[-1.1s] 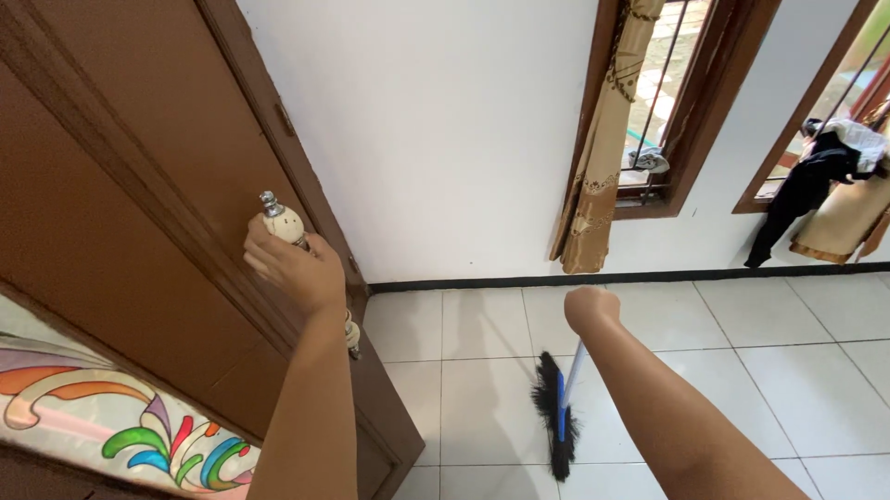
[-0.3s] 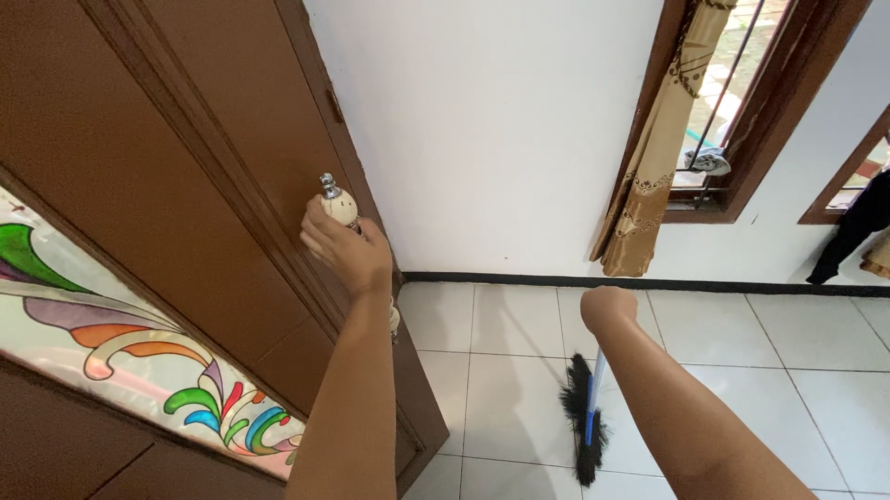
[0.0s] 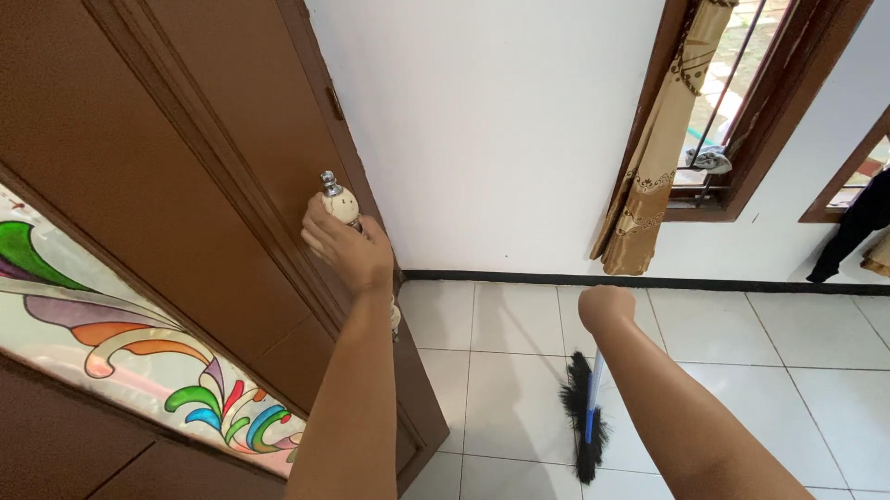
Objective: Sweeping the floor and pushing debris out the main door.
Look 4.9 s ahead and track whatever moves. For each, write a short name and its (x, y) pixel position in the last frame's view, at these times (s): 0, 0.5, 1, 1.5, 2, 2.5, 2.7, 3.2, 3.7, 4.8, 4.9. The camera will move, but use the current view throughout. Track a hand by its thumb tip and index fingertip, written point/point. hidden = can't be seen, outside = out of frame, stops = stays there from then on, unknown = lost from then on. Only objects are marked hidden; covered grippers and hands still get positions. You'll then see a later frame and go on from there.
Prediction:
blue broom with black bristles: (592, 400) (593, 400) (610, 383) (623, 356) (620, 370) (558, 390) (520, 387) (504, 386) (468, 400) (336, 389) (333, 381)
brown door with stained glass panel: (195, 264) (195, 266) (226, 261) (278, 295) (286, 362) (330, 463) outside outside outside (258, 444) (251, 440)
clump of white debris: hidden hidden hidden hidden hidden hidden (414, 438) (414, 438) (414, 438) (338, 357) (331, 339)
left hand: (359, 219)/(317, 194) (358, 218)/(314, 193) (364, 217)/(323, 193) (400, 238)/(359, 215) (468, 362)/(416, 335) outside outside outside (501, 487)/outside (362, 457)/outside (354, 451)/outside
right hand: (600, 312)/(598, 315) (595, 313)/(593, 315) (590, 298)/(587, 299) (603, 290)/(601, 288) (568, 338)/(573, 342) (456, 332)/(466, 343) (439, 340)/(445, 352) (480, 354)/(479, 354) (487, 328)/(483, 331) (349, 314)/(347, 325) (342, 304)/(340, 317)

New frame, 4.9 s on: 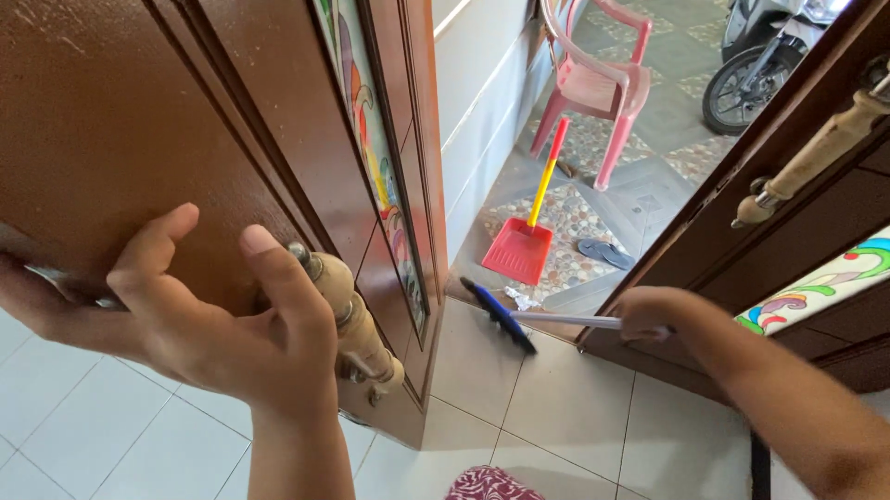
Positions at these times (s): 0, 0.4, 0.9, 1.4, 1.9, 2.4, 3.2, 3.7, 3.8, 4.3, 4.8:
blue broom with black bristles: (542, 318) (549, 326) (546, 276) (540, 273) (533, 293) (526, 369) (575, 333) (585, 440) (562, 443) (429, 443) (152, 448)
brown door with stained glass panel: (285, 174) (298, 158) (311, 165) (303, 161) (290, 165) (280, 174) (355, 213) (514, 176) (517, 186) (470, 246) (470, 246)
clump of white debris: (521, 297) (520, 260) (517, 213) (513, 237) (513, 237) (513, 237) (513, 237) hidden hidden hidden hidden
left hand: (239, 256)/(188, 229) (264, 255)/(215, 234) (262, 274)/(225, 267) (271, 271)/(231, 262) (274, 264)/(237, 259) (278, 259)/(244, 251) (451, 267)/(462, 243) (549, 280)/(626, 227) (556, 309)/(621, 254) (318, 347)/(328, 323) (24, 422)/outside
right hand: (637, 337)/(622, 333) (631, 339)/(617, 337) (619, 291)/(608, 282) (594, 323)/(588, 312) (592, 326)/(583, 317) (642, 349)/(619, 340) (664, 363)/(646, 346) (620, 377)/(598, 390) (600, 398)/(577, 392) (358, 382)/(384, 362) (108, 367)/(145, 357)

